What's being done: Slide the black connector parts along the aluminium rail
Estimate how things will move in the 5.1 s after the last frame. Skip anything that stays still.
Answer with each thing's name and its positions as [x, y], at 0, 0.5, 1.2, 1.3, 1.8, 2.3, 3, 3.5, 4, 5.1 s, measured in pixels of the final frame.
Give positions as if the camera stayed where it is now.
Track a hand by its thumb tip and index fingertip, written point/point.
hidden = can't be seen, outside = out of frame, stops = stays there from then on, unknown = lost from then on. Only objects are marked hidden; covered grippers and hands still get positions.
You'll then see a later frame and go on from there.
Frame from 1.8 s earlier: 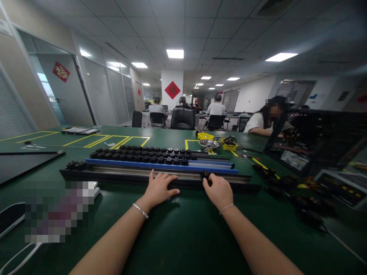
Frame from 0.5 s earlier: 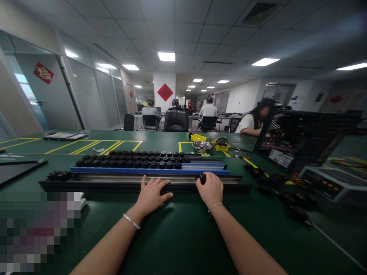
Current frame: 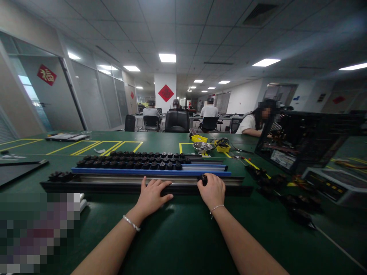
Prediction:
black connector part: [204, 180] [208, 179] [209, 180] [209, 179] [211, 179] [212, 179] [215, 179] [216, 179] [219, 178] [223, 178]
right hand: [202, 180]/[204, 177] [205, 180]/[206, 177] [207, 181]/[208, 177] [207, 181]/[208, 177] [209, 181]/[210, 178] [210, 181]/[211, 177] [213, 180]/[214, 177] [214, 180]/[216, 177] [216, 180]/[220, 174] [221, 180]/[224, 174]

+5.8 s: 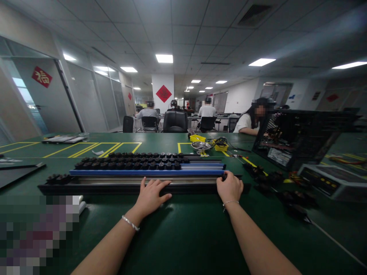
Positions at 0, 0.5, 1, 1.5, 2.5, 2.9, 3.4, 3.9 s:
black connector part: [224, 176] [227, 176] [233, 177] [235, 177] [242, 178] stops
left hand: [170, 194]/[171, 182] [170, 194]/[171, 182] [169, 192]/[170, 183] [168, 191]/[170, 183] [167, 191]/[169, 183] [167, 191]/[169, 183] [166, 191]/[169, 183] [164, 190]/[170, 184]
right hand: [222, 178]/[225, 173] [225, 179]/[228, 173] [230, 179]/[233, 174] [232, 179]/[236, 174] [239, 179]/[244, 173] [240, 178]/[244, 173] stops

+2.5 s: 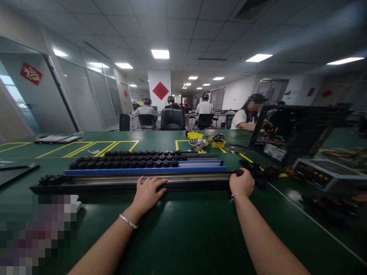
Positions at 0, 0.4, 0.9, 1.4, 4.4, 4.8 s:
black connector part: [239, 173] [240, 173] [240, 173] [241, 172] [259, 186] [259, 186]
black connector part: [58, 180] [58, 180] [58, 180] [58, 180] [70, 179] [78, 178]
left hand: [165, 188]/[167, 180] [165, 188]/[167, 180] [164, 188]/[167, 180] [162, 187]/[168, 181] [75, 178]/[69, 181] [82, 178]/[76, 183]
right hand: [236, 174]/[241, 169] [237, 174]/[241, 169] [237, 174]/[241, 169] [239, 174]/[242, 169] [190, 182]/[195, 187] [190, 182]/[194, 187]

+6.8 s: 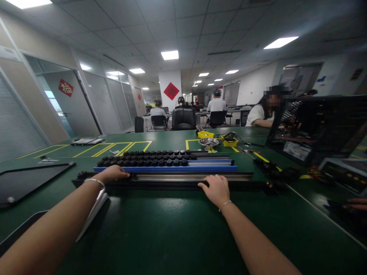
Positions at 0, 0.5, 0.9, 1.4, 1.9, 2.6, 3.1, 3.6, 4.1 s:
black connector part: [128, 176] [136, 174] [142, 175] [147, 176] [153, 177] [167, 176] [172, 176] [183, 176] [192, 175]
left hand: [129, 176]/[123, 179] [139, 175]/[134, 177] [147, 175]/[141, 176] [151, 175]/[145, 176] [155, 178]/[152, 176] [165, 183]/[163, 177] [169, 186]/[169, 178] [179, 191]/[180, 179] [181, 194]/[185, 179]
right hand: [200, 183]/[205, 183] [200, 183]/[204, 183] [200, 183]/[204, 183] [200, 183]/[204, 182] [201, 183]/[204, 183] [201, 183]/[204, 182] [201, 183]/[203, 182] [193, 183]/[191, 171] [191, 184]/[189, 178]

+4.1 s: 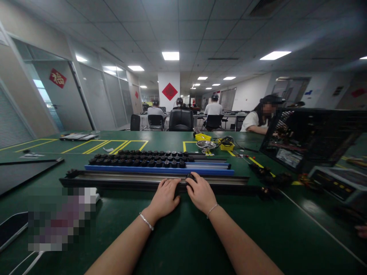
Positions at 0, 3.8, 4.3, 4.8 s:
black connector part: [190, 178] [264, 185] [278, 209] [278, 209]
black connector part: [72, 174] hidden [84, 174] [105, 174]
right hand: [189, 186]/[186, 181] [264, 187]/[261, 180] [211, 188]/[209, 185] [211, 188]/[209, 185]

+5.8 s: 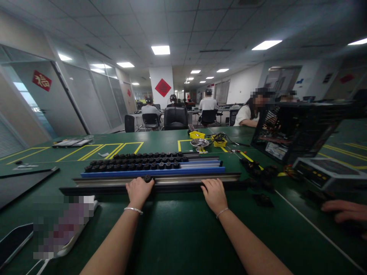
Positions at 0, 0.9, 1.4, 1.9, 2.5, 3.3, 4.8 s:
black connector part: [147, 179] [198, 177] [220, 177] [242, 175] [249, 182] hidden hidden
long aluminium rail with black edge: [157, 184] [157, 184] [157, 184] [157, 184] [157, 184] [157, 184] [176, 165]
left hand: [153, 180]/[143, 183] [201, 179]/[192, 178] [224, 180]/[214, 178] [246, 178]/[238, 177] [249, 187]/[243, 183] [217, 190]/[220, 181] [186, 176]/[191, 174]
right hand: [203, 186]/[201, 182] [198, 200]/[196, 201] [194, 203]/[191, 195] [196, 201]/[192, 202] [195, 203]/[191, 201] unknown

